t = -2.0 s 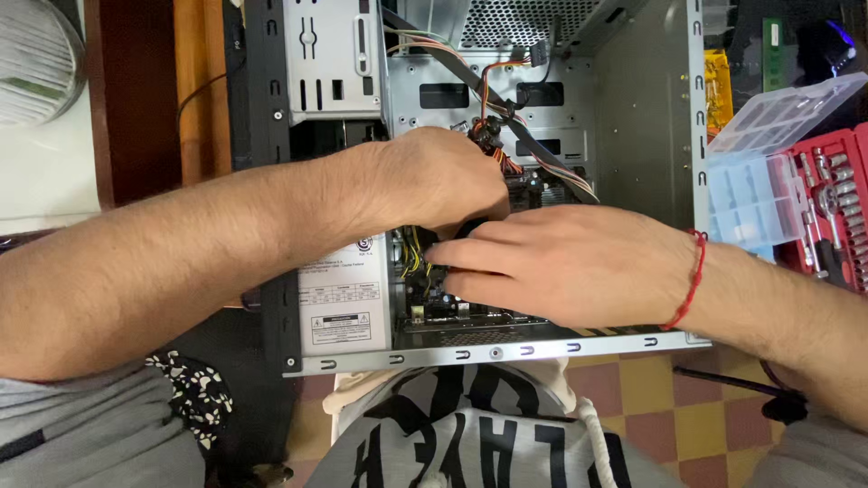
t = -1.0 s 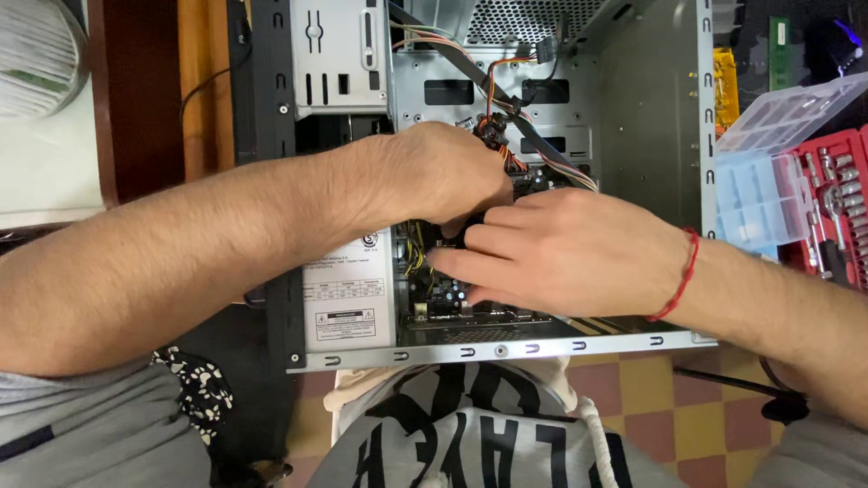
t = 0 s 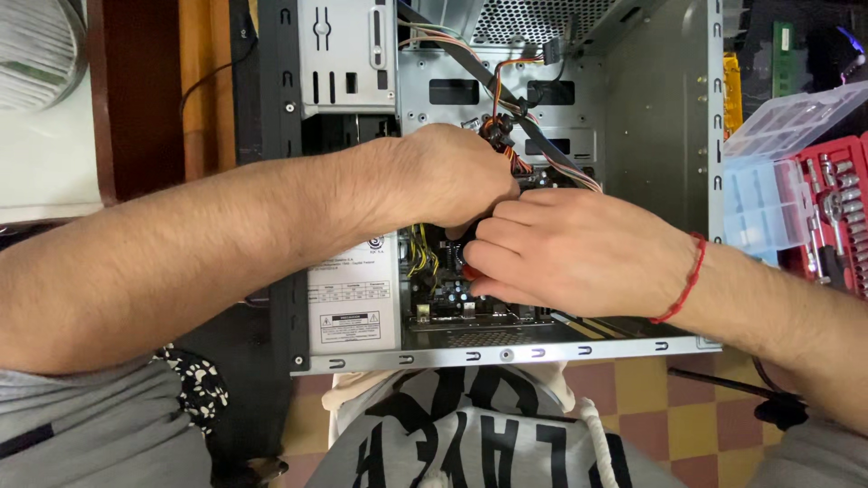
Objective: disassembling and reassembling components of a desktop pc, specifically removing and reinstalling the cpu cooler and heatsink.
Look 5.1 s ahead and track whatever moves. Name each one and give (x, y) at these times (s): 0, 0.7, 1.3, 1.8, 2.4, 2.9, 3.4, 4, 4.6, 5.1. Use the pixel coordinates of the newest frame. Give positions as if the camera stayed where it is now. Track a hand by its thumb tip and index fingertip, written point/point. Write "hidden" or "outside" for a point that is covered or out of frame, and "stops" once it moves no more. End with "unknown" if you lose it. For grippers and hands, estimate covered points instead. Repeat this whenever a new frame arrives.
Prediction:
red and yellow screwdriver: (471, 272) (474, 275) (477, 277) (674, 261) (665, 197) (573, 179) (566, 182) (562, 188) (558, 199) (554, 209)
left hand: (456, 210)/(475, 214) (447, 218)/(472, 216) (451, 215)/(466, 213) (470, 211)/(541, 213) (423, 255)/(521, 266) (449, 299)/(500, 279) (448, 308)/(495, 282) (447, 297)/(494, 282) stops
right hand: (470, 288)/(503, 266) (473, 285)/(505, 269) (481, 290)/(511, 270) (695, 283)/(708, 241) (677, 224)/(681, 176) (593, 188)/(573, 162) (595, 183)/(565, 169) (591, 185)/(561, 172) (570, 188)/(514, 169) (551, 209)/(554, 193)

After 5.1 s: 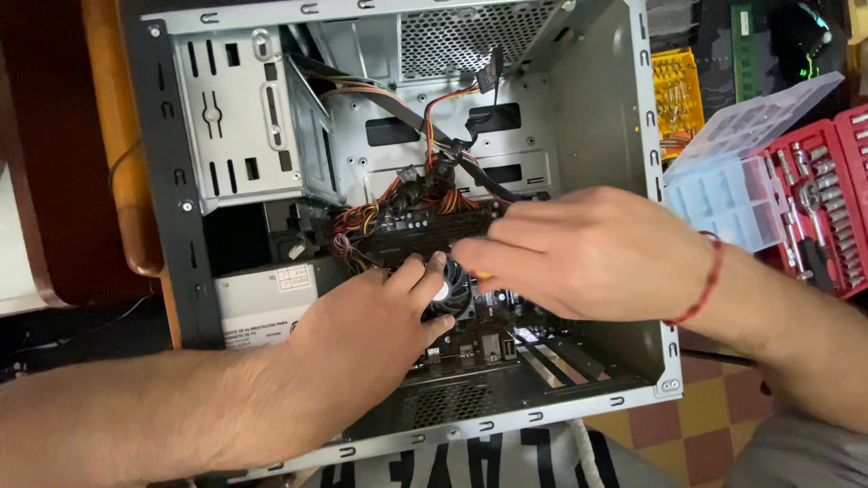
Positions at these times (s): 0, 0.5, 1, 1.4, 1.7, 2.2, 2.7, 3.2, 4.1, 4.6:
red and yellow screwdriver: (481, 275) (461, 255) (474, 247) (474, 251) (474, 254) (473, 259) hidden hidden hidden hidden
right hand: (478, 275)/(480, 258) (446, 298)/(425, 188) (475, 243)/(467, 250) (484, 299)/(467, 264) (454, 308)/(474, 259) (443, 302)/(528, 255) (441, 288)/(478, 256) (448, 303)/(525, 253) (487, 266)/(462, 255) (493, 255)/(460, 250)

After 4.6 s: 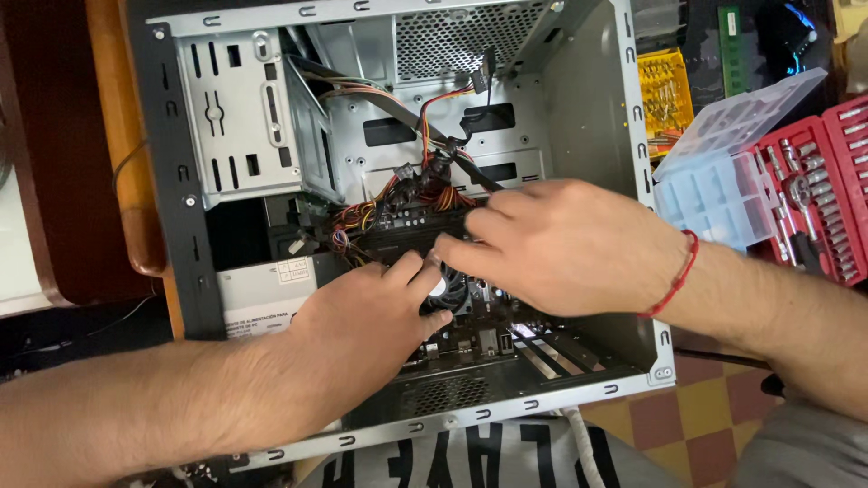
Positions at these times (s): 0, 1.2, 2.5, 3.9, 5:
right hand: (487, 248)/(455, 243) (447, 295)/(475, 240) (504, 251)/(503, 260) (494, 287)/(477, 261) (447, 305)/(514, 251)

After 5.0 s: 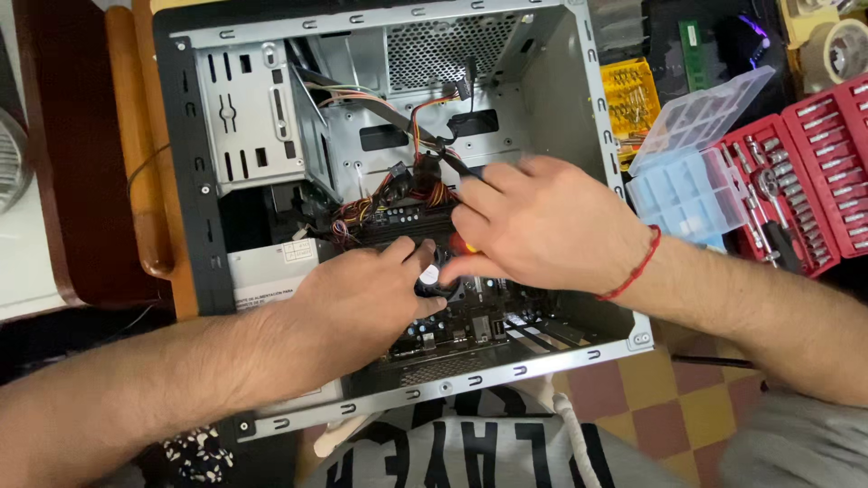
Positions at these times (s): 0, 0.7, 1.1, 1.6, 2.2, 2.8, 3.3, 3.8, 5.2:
right hand: (439, 284)/(498, 231) (491, 250)/(474, 231) (452, 263)/(485, 228) (446, 268)/(489, 228) (454, 244)/(473, 222) (443, 276)/(481, 234) (445, 281)/(472, 242) (444, 280)/(478, 240) (493, 270)/(416, 232)

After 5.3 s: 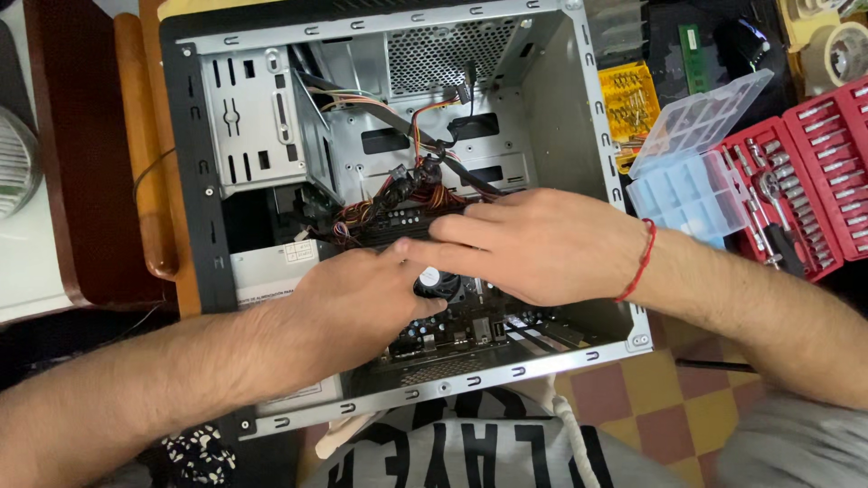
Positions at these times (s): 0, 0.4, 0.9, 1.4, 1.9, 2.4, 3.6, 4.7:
red and yellow screwdriver: hidden hidden hidden hidden hidden (507, 215) (478, 221) hidden
left hand: (388, 316)/(446, 308) (389, 313)/(446, 309) (388, 308)/(448, 307) (386, 306)/(449, 309) (384, 302)/(446, 308) (385, 303)/(418, 291) (401, 319)/(423, 320) (400, 314)/(416, 323)
right hand: (487, 245)/(411, 245) (438, 291)/(486, 251) (454, 266)/(444, 236) (487, 266)/(419, 239) (441, 277)/(490, 236) (488, 228)/(516, 209) (498, 227)/(476, 206) (495, 214)/(443, 227)

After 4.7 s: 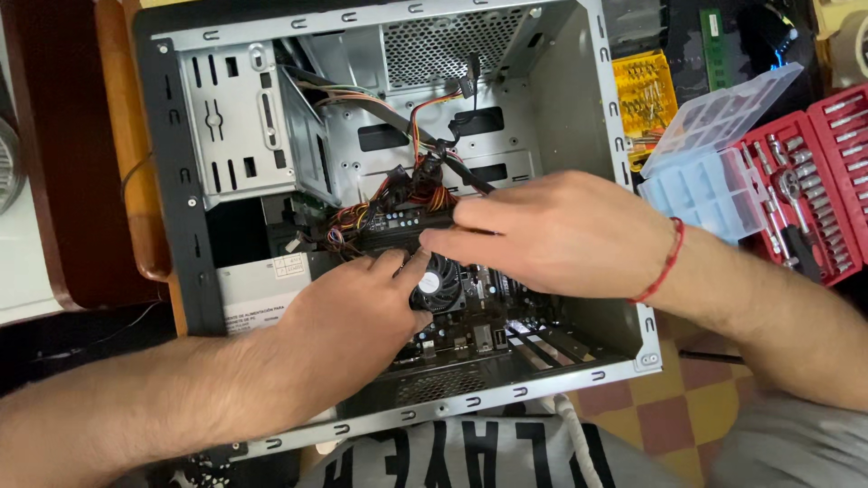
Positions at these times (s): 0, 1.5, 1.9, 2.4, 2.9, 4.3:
red and yellow screwdriver: hidden (456, 245) (465, 263) (476, 243) (494, 237) (399, 322)
left hand: (395, 321)/(412, 330) (393, 326)/(398, 310) (387, 311)/(403, 319) (403, 313)/(413, 255) (385, 284)/(405, 266) (403, 236)/(408, 261)
right hand: (494, 224)/(439, 237) (431, 277)/(490, 229) (451, 283)/(431, 239) (472, 256)/(482, 228) (494, 248)/(497, 220) (440, 328)/(412, 308)

